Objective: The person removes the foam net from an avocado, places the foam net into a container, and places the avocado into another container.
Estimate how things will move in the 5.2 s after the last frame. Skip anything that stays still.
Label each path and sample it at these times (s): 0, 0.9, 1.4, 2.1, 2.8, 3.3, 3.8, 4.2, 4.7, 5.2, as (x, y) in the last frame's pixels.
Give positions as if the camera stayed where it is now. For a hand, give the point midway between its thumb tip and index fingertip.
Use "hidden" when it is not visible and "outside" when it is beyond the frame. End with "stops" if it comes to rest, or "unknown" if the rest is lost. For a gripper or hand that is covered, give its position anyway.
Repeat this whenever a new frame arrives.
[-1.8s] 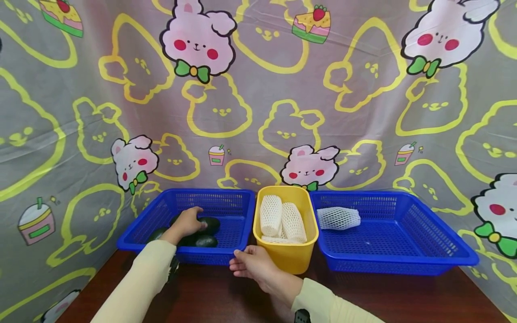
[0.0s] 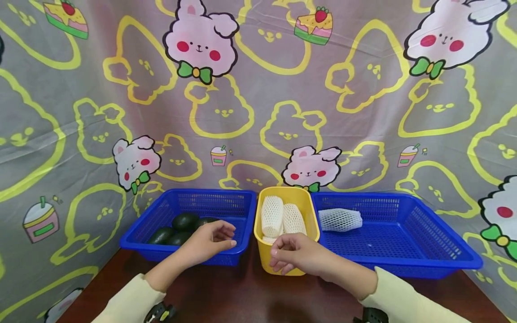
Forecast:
white foam net: (340, 220) (340, 220) (340, 220) (340, 220) (340, 220) (331, 222) (331, 223) (331, 223) (332, 219) (332, 213)
left hand: (235, 237) (298, 281) (325, 279) (335, 268) (334, 264) stops
right hand: (271, 255) (313, 221) (335, 201) (339, 209) (338, 220) (337, 224) (339, 226) (337, 223) (340, 220) (340, 214)

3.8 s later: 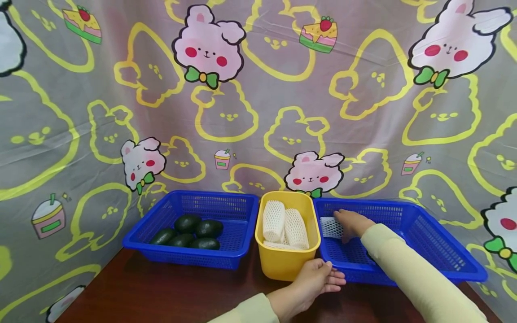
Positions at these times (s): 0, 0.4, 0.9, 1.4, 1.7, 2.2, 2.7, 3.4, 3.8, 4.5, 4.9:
dark green avocado: (338, 229) (337, 229) (339, 224) (338, 217) (338, 213) (344, 209) (351, 214) (344, 235) (332, 253) (311, 287) (300, 294)
white foam net: (333, 228) (332, 228) (334, 224) (334, 218) (333, 213) (339, 208) (345, 212) (337, 233) (326, 251) (305, 286) (294, 293)
left hand: (335, 267) (335, 267) (336, 268) (335, 268) (335, 268) (333, 270) (326, 274) (300, 276) (286, 277) (263, 281) (258, 286)
right hand: (341, 232) (339, 229) (342, 225) (342, 220) (341, 213) (344, 207) (349, 215) (338, 238) (327, 256) (307, 289) (298, 297)

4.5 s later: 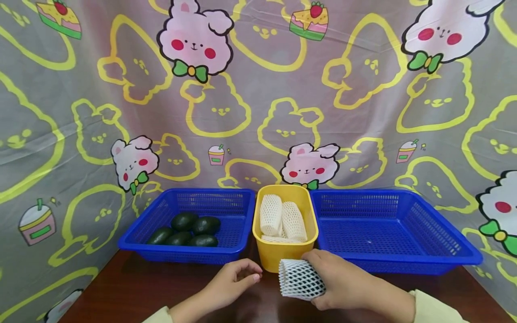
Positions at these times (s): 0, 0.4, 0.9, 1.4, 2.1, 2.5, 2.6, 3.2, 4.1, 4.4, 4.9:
dark green avocado: (308, 281) (298, 288) (290, 290) (291, 290) (292, 289) (291, 291) (292, 291) (291, 290) (286, 290) (283, 290) (275, 286)
white foam net: (302, 280) (292, 287) (286, 289) (286, 290) (287, 288) (290, 290) stops
left hand: (261, 276) (256, 281) (259, 286) (267, 281) (271, 284) (270, 285) (271, 286) (273, 289) (277, 294) (275, 297) (272, 289)
right hand: (305, 282) (296, 290) (290, 293) (288, 291) (289, 289) (297, 290) (299, 290) (300, 291) (303, 295) (303, 296) (304, 290)

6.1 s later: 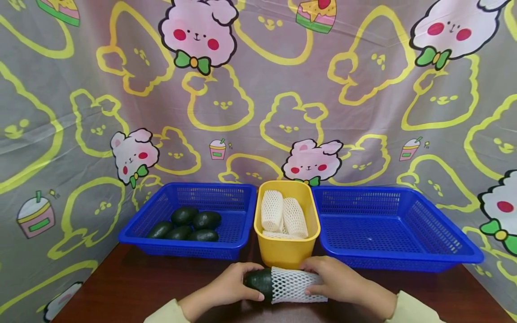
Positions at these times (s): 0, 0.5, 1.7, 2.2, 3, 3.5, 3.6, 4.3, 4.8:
dark green avocado: (266, 284) (263, 284) (251, 275) (252, 276) (254, 276) (254, 275) (253, 275) (251, 275) (248, 273)
white foam net: (297, 285) (297, 286) (309, 263) (300, 213) (299, 207) (302, 206) (302, 206) (296, 208) (295, 208)
left hand: (264, 285) (264, 285) (250, 276) (250, 277) (252, 276) (252, 276) (252, 276) (249, 276) (247, 273)
right hand: (301, 284) (305, 286) (316, 263) (309, 215) (303, 203) (301, 202) (300, 203) (289, 211) (290, 209)

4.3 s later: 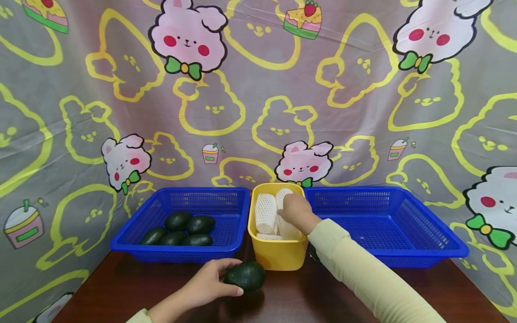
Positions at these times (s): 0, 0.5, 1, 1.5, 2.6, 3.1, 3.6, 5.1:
dark green avocado: (245, 277) (242, 275) (238, 269) (224, 248) (217, 215) (220, 216) (225, 218) (228, 227)
left hand: (244, 278) (241, 275) (235, 270) (219, 247) (215, 215) (218, 216) (223, 219) (224, 230)
right hand: (282, 213) (283, 210) (281, 208) (261, 216) (232, 265) (230, 254) stops

